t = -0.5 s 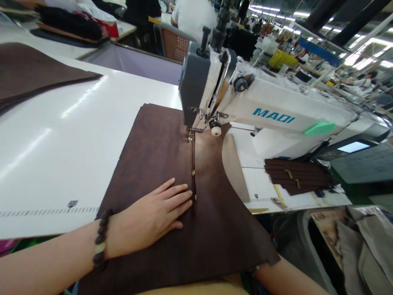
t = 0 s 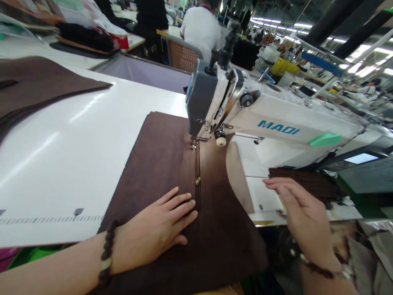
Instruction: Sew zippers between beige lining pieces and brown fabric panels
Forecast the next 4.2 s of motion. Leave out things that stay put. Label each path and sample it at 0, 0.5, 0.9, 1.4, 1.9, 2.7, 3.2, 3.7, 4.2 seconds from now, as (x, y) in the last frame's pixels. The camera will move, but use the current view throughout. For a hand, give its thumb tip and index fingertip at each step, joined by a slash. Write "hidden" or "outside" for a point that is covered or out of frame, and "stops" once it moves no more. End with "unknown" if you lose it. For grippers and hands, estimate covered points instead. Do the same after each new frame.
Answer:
brown fabric panel: (183, 201) (181, 192) (180, 185) (180, 179) (178, 167) (179, 152) stops
beige lining piece: (238, 176) (237, 174) (236, 169) (237, 165) (231, 155) (230, 149) stops
brown zipper with gold pull: (198, 176) (197, 175) (197, 174) (198, 168) (197, 156) (196, 150) stops
left hand: (191, 239)/(198, 216) (192, 237)/(198, 215) (193, 238)/(199, 215) (193, 220)/(198, 201) (191, 195)/(197, 182) (190, 172)/(196, 164) (192, 177)/(195, 167) (192, 183)/(197, 166) (192, 183)/(197, 167)

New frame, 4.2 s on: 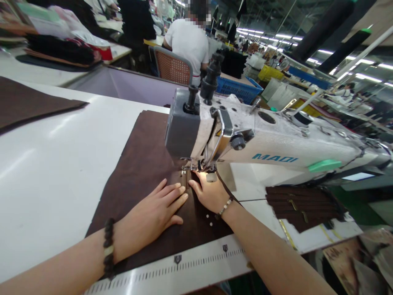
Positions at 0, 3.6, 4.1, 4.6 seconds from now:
brown fabric panel: (169, 182) (201, 186) (201, 187) (197, 186)
beige lining piece: (227, 175) (218, 225) stops
brown zipper with gold pull: (187, 176) (213, 177) hidden hidden
left hand: (183, 219)/(188, 197) (167, 194)/(176, 186) (173, 186)/(176, 189) (176, 183)/(178, 187)

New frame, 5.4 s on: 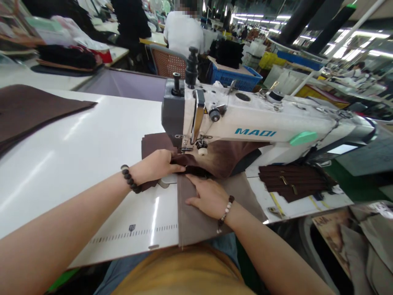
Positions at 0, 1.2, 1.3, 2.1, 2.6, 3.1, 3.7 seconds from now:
brown fabric panel: (200, 160) (214, 168) (217, 167) (211, 170) (209, 168) (208, 166) (207, 165)
brown zipper with gold pull: hidden (196, 164) (196, 163) (211, 165) (211, 158) stops
left hand: (180, 166)/(179, 166) (180, 169)/(180, 173) (181, 169)/(181, 172) (181, 181)/(180, 164) (185, 180)/(182, 162) (185, 178)/(182, 162) (188, 186)/(183, 163)

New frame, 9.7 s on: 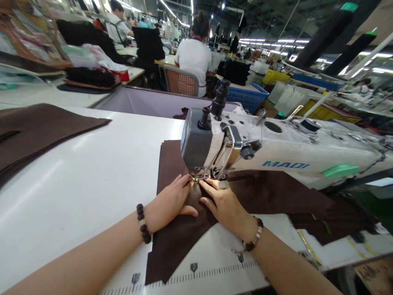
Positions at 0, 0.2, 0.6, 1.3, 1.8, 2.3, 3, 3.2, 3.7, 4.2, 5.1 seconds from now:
brown fabric panel: (212, 195) (212, 194) (212, 194) (214, 195) (214, 194) (213, 192) (216, 203) (209, 229) (207, 229) (206, 228) (209, 257)
brown zipper with gold pull: (227, 179) (228, 180) (228, 179) (231, 180) (229, 179) (230, 177) (214, 189) (200, 215) (203, 213) (203, 213) (204, 236)
left hand: (198, 216)/(195, 185) (198, 215)/(198, 188) (198, 215)/(197, 190) (199, 212)/(197, 190) (197, 210)/(197, 190) (198, 206)/(198, 187) (185, 197)/(190, 191) (189, 203)/(193, 198) (194, 220)/(200, 195) (195, 221)/(200, 196) outside
right hand: (203, 197)/(198, 182) (203, 198)/(198, 181) (203, 198)/(199, 181) (202, 197)/(198, 181) (202, 194)/(199, 180) (201, 192)/(198, 180) (233, 231)/(224, 206) (221, 250)/(206, 247) (208, 202)/(199, 188) (208, 202)/(199, 187) (230, 265)/(217, 225)

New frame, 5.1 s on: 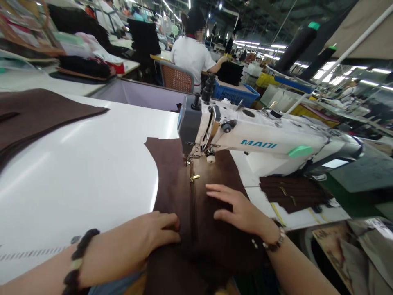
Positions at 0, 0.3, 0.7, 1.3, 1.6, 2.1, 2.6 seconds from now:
brown fabric panel: (196, 215) (206, 211) (208, 210) (211, 204) (208, 199) (194, 243) (197, 227)
brown zipper with gold pull: (193, 201) (194, 197) (191, 191) (190, 182) (191, 191) (193, 205) (193, 198)
left hand: (168, 251)/(175, 254) (184, 233)/(193, 245) (177, 231)/(179, 221) (190, 248)/(192, 247) (189, 252)/(185, 256) (148, 240)/(152, 224) (182, 255)/(190, 219)
right hand: (212, 220)/(205, 195) outside/(204, 232) (230, 249)/(218, 240) (238, 242)/(220, 232) (237, 244)/(218, 237) outside/(188, 272) (197, 220)/(188, 204)

